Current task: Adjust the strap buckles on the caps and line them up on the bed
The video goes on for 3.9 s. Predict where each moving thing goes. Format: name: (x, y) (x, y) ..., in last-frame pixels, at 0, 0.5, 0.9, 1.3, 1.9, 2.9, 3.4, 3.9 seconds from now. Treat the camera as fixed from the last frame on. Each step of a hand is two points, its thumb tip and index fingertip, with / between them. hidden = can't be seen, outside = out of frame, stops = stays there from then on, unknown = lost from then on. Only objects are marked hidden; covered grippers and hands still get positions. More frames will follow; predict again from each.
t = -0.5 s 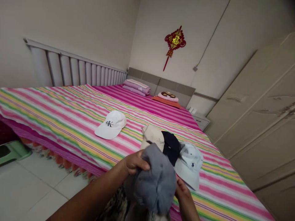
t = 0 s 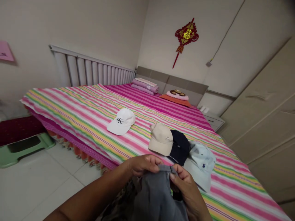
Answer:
gray cap with white lettering: (156, 195) (157, 202) (156, 204) (147, 199) (147, 192) (150, 193) (149, 196) (153, 198)
left hand: (156, 169)/(163, 172) (159, 170)/(163, 169) (164, 172)/(162, 172) (159, 172)/(156, 168) (159, 167)/(160, 170) (161, 170)/(160, 173) (161, 168)/(158, 170) (159, 165)/(157, 167)
right hand: (169, 172)/(172, 176) (169, 177)/(171, 176) (168, 171)/(169, 178) (162, 176)/(156, 164) (165, 172)/(162, 173) (169, 170)/(166, 166) (168, 173)/(165, 174) (169, 168)/(167, 171)

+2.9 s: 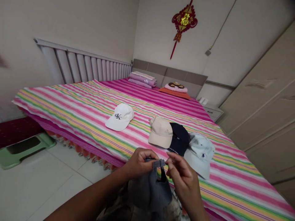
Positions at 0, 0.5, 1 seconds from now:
left hand: (160, 163)/(160, 166) (160, 161)/(158, 163) (158, 158)/(157, 160)
right hand: (168, 162)/(165, 158) (167, 166)/(165, 167) (169, 161)/(167, 164)

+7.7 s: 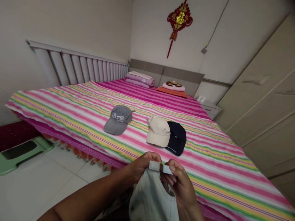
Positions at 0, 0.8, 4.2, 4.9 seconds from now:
light blue cap: (153, 195) (145, 176) (116, 118) (116, 118)
navy cap: (177, 138) (177, 138) (157, 180) (154, 190)
left hand: (157, 164)/(157, 165) (138, 145)/(144, 147) (153, 153)/(157, 146) (156, 162)/(157, 161)
right hand: (173, 164)/(176, 173) (174, 159)/(172, 156) (178, 199)/(170, 179) (165, 163)/(165, 170)

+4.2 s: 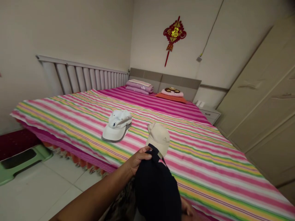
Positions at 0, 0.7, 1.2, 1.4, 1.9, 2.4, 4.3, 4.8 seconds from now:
navy cap: (157, 187) (153, 198) (155, 203) (152, 200) (143, 195) (140, 185) (116, 122) (117, 123)
beige cap: (159, 137) (159, 137) (159, 137) (159, 137) (159, 137) (159, 137) (159, 137) (153, 142)
left hand: (151, 158)/(155, 151) (154, 168)/(155, 166) (155, 171)/(154, 169) (151, 164)/(150, 164) (144, 152)/(144, 155) (118, 168)/(127, 165) (102, 134)/(102, 134) (130, 151)/(137, 158)
right hand: (178, 207)/(170, 186) (162, 168)/(164, 176) (161, 170)/(164, 178) (169, 166)/(171, 173) (163, 179)/(158, 176) (167, 164)/(165, 161) (163, 156)/(164, 156) (161, 154)/(162, 153)

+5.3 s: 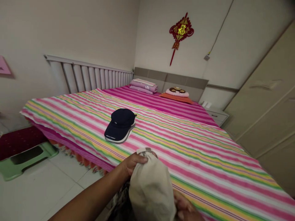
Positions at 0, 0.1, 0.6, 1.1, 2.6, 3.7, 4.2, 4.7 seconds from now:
beige cap: (151, 187) (154, 194) (159, 214) (158, 216) (152, 187) (138, 125) (120, 125) (120, 125)
left hand: (146, 160)/(154, 157) (152, 170)/(159, 165) (162, 179)/(165, 177) (165, 181)/(166, 180) (147, 146)/(147, 151) (120, 133)/(124, 125) (106, 133)/(107, 130) (107, 134)/(106, 136)
right hand: (181, 203)/(168, 187) (181, 193)/(168, 182) (172, 177)/(175, 184) (172, 175)/(174, 182) (173, 167)/(166, 166) (176, 175)/(167, 170) unknown

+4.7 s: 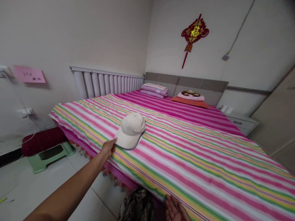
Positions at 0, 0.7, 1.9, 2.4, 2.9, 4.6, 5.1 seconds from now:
beige cap: (130, 130) (131, 129) (135, 133) (135, 133) (136, 134) (133, 134) (146, 125)
left hand: (118, 139)/(117, 140) (126, 140)/(125, 135) (128, 144)/(126, 139) (129, 147)/(128, 144) (146, 161)/(146, 177) (123, 145)/(121, 148) (135, 148)/(134, 139)
right hand: (180, 202)/(174, 195) (178, 200)/(174, 195) (177, 199)/(174, 195) (178, 198)/(175, 198) (235, 213)/outside unknown

